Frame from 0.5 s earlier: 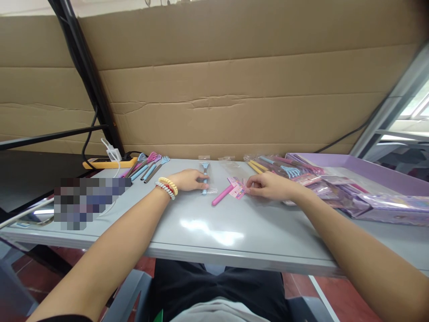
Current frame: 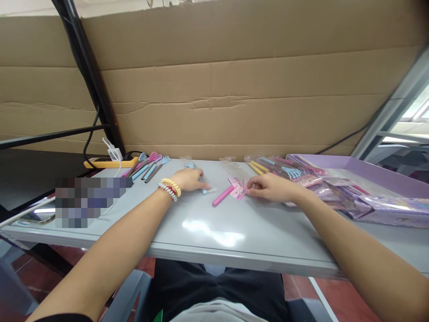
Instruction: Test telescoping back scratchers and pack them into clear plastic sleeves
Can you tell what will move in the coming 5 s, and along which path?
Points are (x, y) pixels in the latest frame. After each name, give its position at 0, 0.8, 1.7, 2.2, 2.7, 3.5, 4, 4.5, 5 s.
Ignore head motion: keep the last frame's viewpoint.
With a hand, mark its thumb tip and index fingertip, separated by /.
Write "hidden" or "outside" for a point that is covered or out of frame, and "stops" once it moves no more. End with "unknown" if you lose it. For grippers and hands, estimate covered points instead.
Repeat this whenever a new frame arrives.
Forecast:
blue back scratcher in clear sleeve: (198, 177) (190, 172) (192, 168) (210, 152) (225, 169) (225, 170) (227, 171) (223, 166) (222, 167)
pink label card: (240, 191) (239, 192) (245, 196) (249, 176) (264, 165) (262, 165) (271, 161) stops
left hand: (210, 186)/(200, 177) (187, 185)/(182, 182) (189, 178)/(187, 177) (199, 166)/(196, 167) (211, 179)/(205, 179) (210, 179)/(211, 179) (210, 180)/(212, 178) (206, 176)/(207, 176) (205, 176)/(206, 176)
right hand: (247, 193)/(250, 194) (237, 197)/(234, 189) (240, 207)/(252, 197) (247, 169)/(254, 184) (263, 163)/(263, 165) (265, 169)/(270, 173) (270, 165)/(277, 171) (274, 163)/(281, 160) (267, 166)/(277, 160)

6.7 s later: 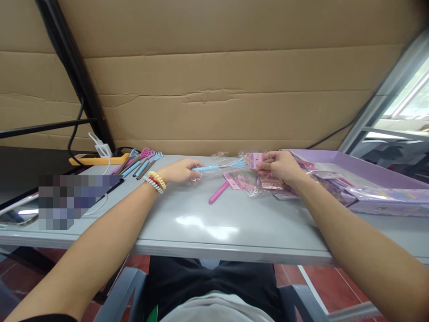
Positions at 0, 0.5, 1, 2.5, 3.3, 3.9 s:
blue back scratcher in clear sleeve: (220, 166) (219, 166) (225, 169) (245, 150) (267, 159) (277, 163)
left hand: (203, 176)/(204, 175) (202, 175)/(204, 174) (207, 177)/(208, 177) (194, 151)/(193, 159) (190, 169)/(189, 171) (192, 171)/(191, 172)
right hand: (253, 166)/(259, 164) (253, 159)/(250, 160) (255, 160)/(259, 165) (256, 159)/(239, 150) (251, 152)/(263, 154) (235, 176)/(240, 170)

